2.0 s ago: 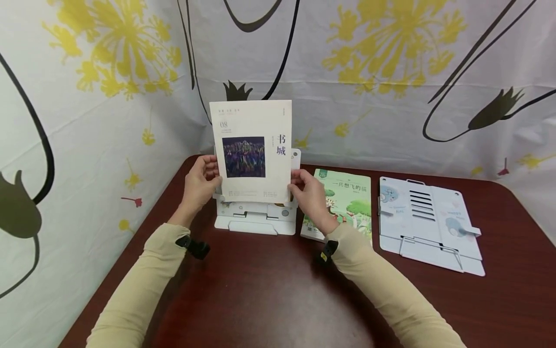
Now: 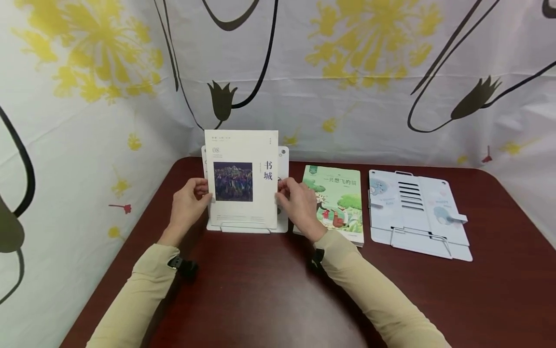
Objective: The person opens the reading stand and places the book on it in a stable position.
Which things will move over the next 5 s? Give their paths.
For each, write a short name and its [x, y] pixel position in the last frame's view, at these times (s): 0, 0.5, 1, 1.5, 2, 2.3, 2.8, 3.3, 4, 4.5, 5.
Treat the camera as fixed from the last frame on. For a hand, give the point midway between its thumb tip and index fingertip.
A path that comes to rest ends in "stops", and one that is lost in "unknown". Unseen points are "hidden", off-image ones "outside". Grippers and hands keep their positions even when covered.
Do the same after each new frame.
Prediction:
left hand: [213, 187] [224, 175] [285, 183] [332, 199] [367, 214] [383, 223] [399, 232] [401, 235] [398, 234] [401, 234] [402, 236]
right hand: [283, 190] [288, 186] [327, 185] [380, 196] [451, 221] [463, 231] [456, 245] [454, 245] [453, 245] [454, 243] [461, 248]

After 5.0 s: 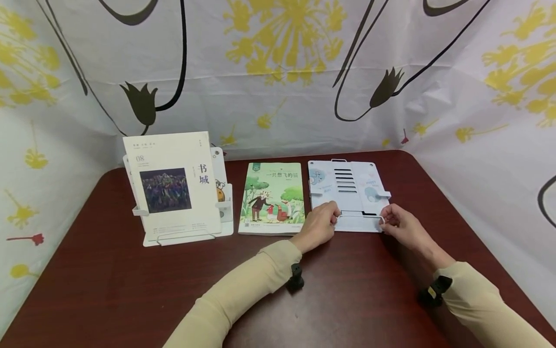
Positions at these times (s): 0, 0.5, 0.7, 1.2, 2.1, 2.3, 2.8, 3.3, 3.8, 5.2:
left hand: [339, 219] [340, 220] [340, 221] [340, 222] [322, 196] [313, 186] [311, 182] [313, 181] stops
right hand: [387, 221] [388, 224] [388, 224] [389, 225] [402, 199] [405, 191] [397, 184] [391, 186] stops

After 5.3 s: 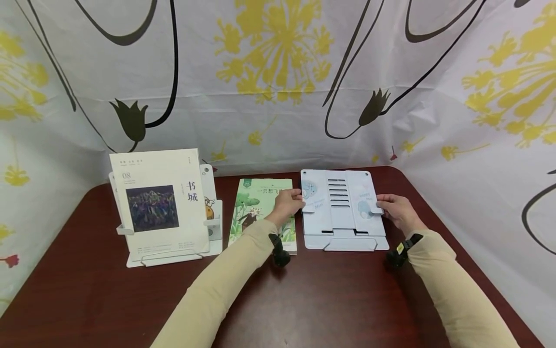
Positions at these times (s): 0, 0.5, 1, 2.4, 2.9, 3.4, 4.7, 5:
light blue folding reading stand: [341, 209] [341, 206] [343, 205] [347, 203] [349, 204] [352, 207] stops
left hand: [308, 197] [310, 196] [310, 195] [312, 195] [313, 197] [315, 200] [332, 161] [360, 162]
right hand: [381, 201] [382, 199] [384, 197] [392, 197] [396, 199] [400, 202] [402, 206] [404, 207]

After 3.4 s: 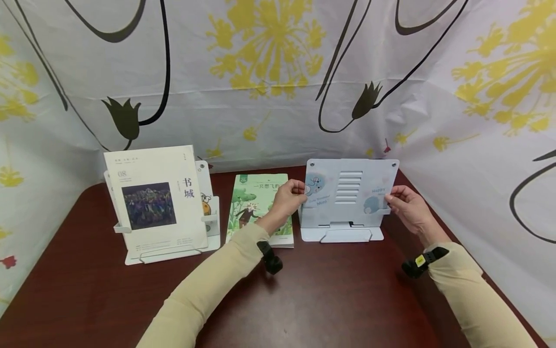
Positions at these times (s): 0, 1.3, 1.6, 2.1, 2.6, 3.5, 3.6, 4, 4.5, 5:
light blue folding reading stand: [347, 199] [348, 202] [347, 203] [347, 206] [347, 212] [347, 217] [347, 218] [342, 225] [337, 231] [333, 233]
left hand: [311, 194] [326, 155] [354, 154] [376, 169] [375, 177] [374, 185] [374, 187] [370, 198] [359, 210] [351, 216]
right hand: [393, 194] [396, 197] [397, 198] [397, 205] [398, 217] [406, 225] [411, 221] [408, 209] [395, 206] [389, 208]

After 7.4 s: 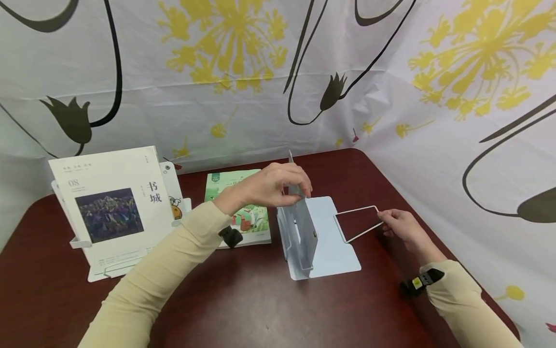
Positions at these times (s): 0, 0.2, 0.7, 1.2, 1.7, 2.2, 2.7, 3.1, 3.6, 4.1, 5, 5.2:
light blue folding reading stand: [304, 227] [304, 227] [304, 227] [300, 228] [296, 229] [296, 230] [295, 234] [294, 235] [294, 233] [293, 228] [294, 225] [294, 223]
right hand: [383, 216] [382, 217] [364, 236] [357, 239] [352, 247] [345, 255] [340, 262] [334, 265] [328, 261] [326, 256] [327, 251] [326, 249]

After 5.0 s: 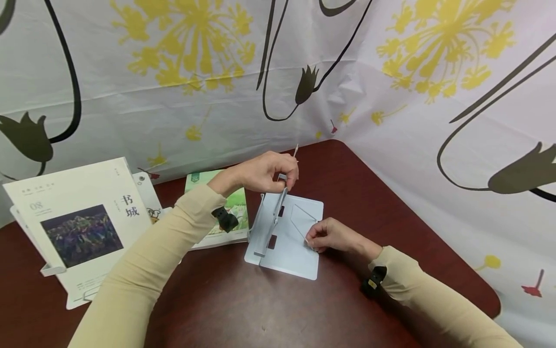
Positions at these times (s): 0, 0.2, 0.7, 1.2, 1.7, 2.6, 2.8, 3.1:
light blue folding reading stand: [277, 222] [278, 221] [281, 221] [283, 222] [285, 223] stops
left hand: [292, 185] [294, 184] [302, 187] [306, 189] [309, 190] [316, 194] stops

